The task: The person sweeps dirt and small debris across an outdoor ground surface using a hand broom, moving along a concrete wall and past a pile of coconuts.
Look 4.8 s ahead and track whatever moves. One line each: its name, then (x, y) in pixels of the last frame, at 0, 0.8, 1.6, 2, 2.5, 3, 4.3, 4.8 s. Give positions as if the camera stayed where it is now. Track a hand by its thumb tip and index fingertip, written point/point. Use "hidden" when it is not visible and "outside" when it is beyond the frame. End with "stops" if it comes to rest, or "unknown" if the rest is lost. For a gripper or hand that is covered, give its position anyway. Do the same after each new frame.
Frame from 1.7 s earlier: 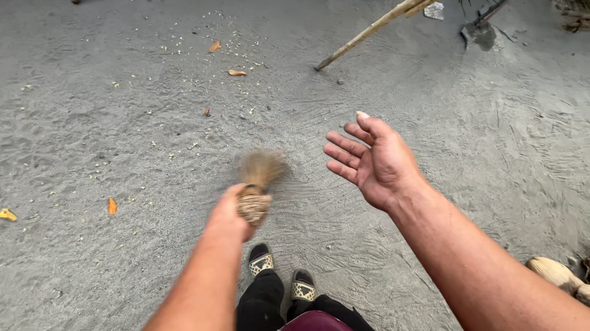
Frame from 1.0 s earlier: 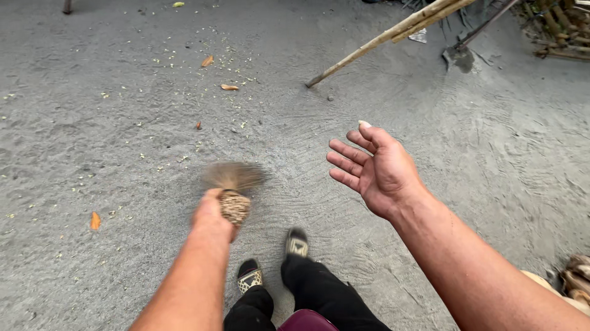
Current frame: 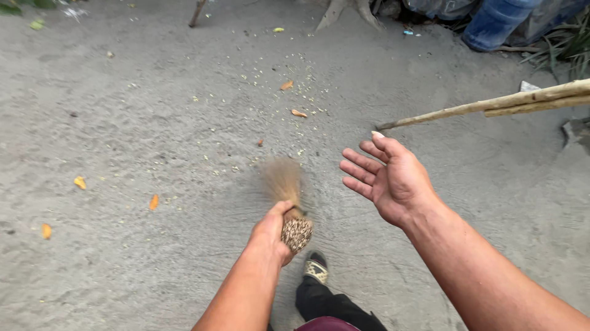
stick hand broom: (289, 204) (317, 183) (268, 156) (292, 141) (278, 114) (302, 105) (303, 62) (358, 43)
left hand: (293, 198)/(299, 202) (307, 182)/(314, 187) (255, 153)/(258, 162) (298, 149)/(302, 152) (301, 129)/(299, 132) (309, 105)/(308, 109) (293, 57)/(296, 60) (345, 41)/(351, 48)
right hand: (376, 135)/(363, 144) (397, 102)/(381, 114) (365, 90)/(357, 102) (399, 85)/(387, 100) (429, 59)/(413, 77) (452, 33)/(433, 50) outside outside

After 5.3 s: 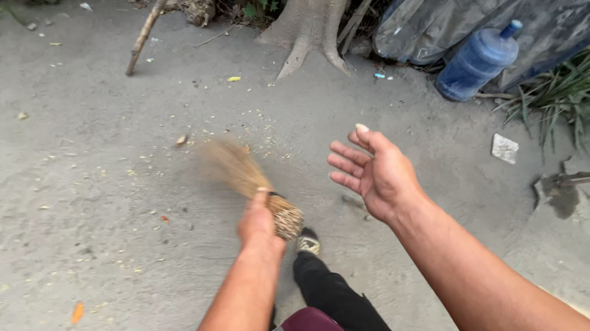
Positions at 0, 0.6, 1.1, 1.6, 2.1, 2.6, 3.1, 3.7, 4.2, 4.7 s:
stick hand broom: (252, 184) (302, 150) (243, 147) (243, 138) (281, 95) (226, 76) (182, 75) (226, 52) (280, 36) outside
left hand: (262, 190)/(268, 193) (311, 157)/(316, 158) (243, 146)/(251, 145) (220, 142)/(229, 138) (267, 96)/(278, 100) (246, 68)/(248, 78) (198, 73)/(208, 77) (232, 51)/(238, 56) (265, 36)/(270, 36) outside/(300, 10)
right hand: (362, 130)/(348, 135) (390, 77)/(374, 88) (410, 71)/(395, 83) (366, 45)/(355, 60) outside/(332, 20) outside/(318, 12) outside outside outside outside/(301, 3)

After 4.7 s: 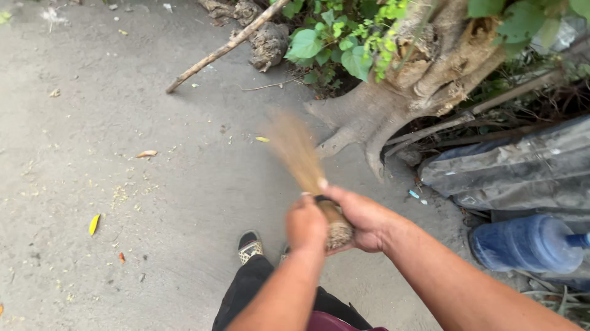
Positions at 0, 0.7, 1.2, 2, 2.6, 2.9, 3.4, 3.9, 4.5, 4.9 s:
stick hand broom: (309, 175) (268, 170) (255, 140) (305, 99) (247, 87) (283, 74) (202, 58) (252, 44) (284, 40) (253, 43)
left hand: (306, 193)/(316, 199) (190, 119)/(216, 125) (179, 103)/(202, 109) (219, 48)/(232, 59) (172, 53)/(190, 62) (134, 29)/(157, 39) (94, 2)/(125, 14) outside/(170, 0) outside/(202, 1) outside
right hand: (326, 188)/(313, 208) (294, 186)/(292, 194) (265, 150)/(267, 158) (342, 106)/(336, 109) (279, 93)/(276, 93) (286, 79)/(285, 86) (235, 60)/(233, 70) (280, 46)/(279, 56) (309, 37)/(312, 47) (273, 43)/(277, 45)

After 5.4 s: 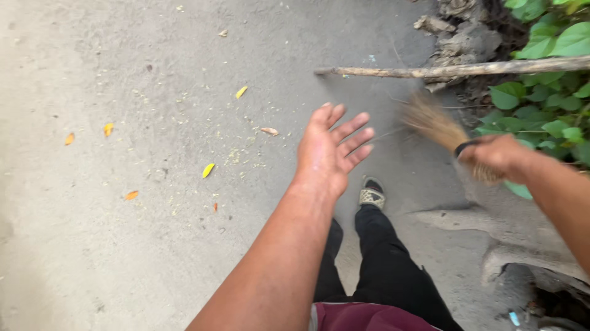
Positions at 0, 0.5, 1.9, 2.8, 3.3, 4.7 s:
stick hand broom: (447, 134) (390, 166) (285, 68) outside outside outside
left hand: (328, 108)/(342, 108) (305, 102)/(323, 100) (193, 59)/(221, 52) outside outside outside
right hand: (460, 159)/(466, 154) (387, 186)/(388, 190) (323, 81)/(315, 89) outside outside outside

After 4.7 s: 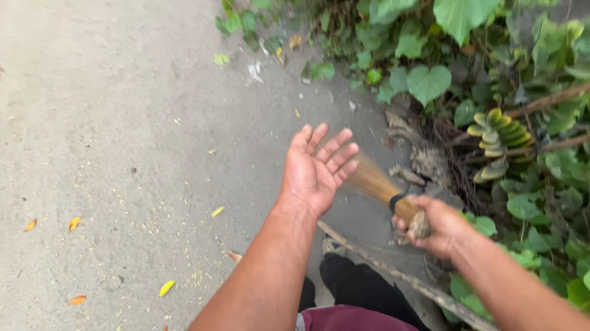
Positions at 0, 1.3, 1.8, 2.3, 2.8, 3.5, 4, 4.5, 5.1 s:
stick hand broom: (381, 188) (417, 154) (371, 140) (357, 148) (333, 156) (244, 211) (218, 282) (195, 317) outside
left hand: (306, 129)/(326, 126) (366, 88)/(385, 88) (318, 106)/(335, 104) (299, 100)/(318, 95) (270, 108)/(290, 100) (144, 193)/(175, 169) (63, 299)/(100, 258) outside/(66, 320) outside
right hand: (409, 199)/(401, 205) (451, 162)/(440, 168) (401, 156)/(399, 149) (353, 135)/(351, 138) (324, 143)/(326, 147) (251, 212)/(250, 217) (214, 269)/(211, 276) (183, 307)/(182, 313) outside

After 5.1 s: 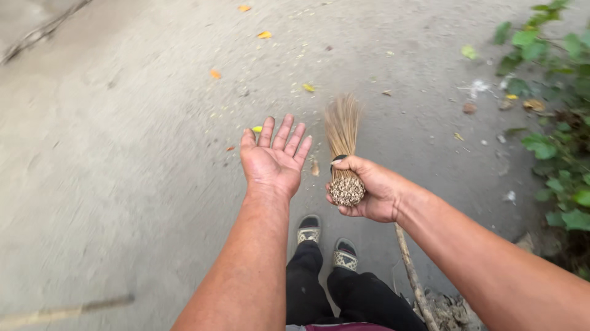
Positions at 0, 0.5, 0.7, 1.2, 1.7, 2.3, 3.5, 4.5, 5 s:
stick hand broom: (344, 152) (319, 163) (297, 174) (301, 194) (321, 211) (339, 184) (425, 95) (375, 69) (312, 143)
left hand: (246, 132)/(270, 117) (184, 187)/(212, 165) (173, 205)/(203, 181) (150, 224)/(184, 199) (170, 223)/(204, 199) (204, 190)/(233, 169) (325, 53)/(339, 48) (244, 106)/(260, 90) (183, 130)/(201, 109)
right hand: (334, 164)/(330, 173) (325, 175)/(326, 177) (313, 216)/(316, 213) (309, 225)/(312, 225) (328, 217)/(329, 220) (365, 181)/(363, 186) (459, 66)/(444, 90) (383, 89)/(381, 95) (333, 126)/(329, 133)

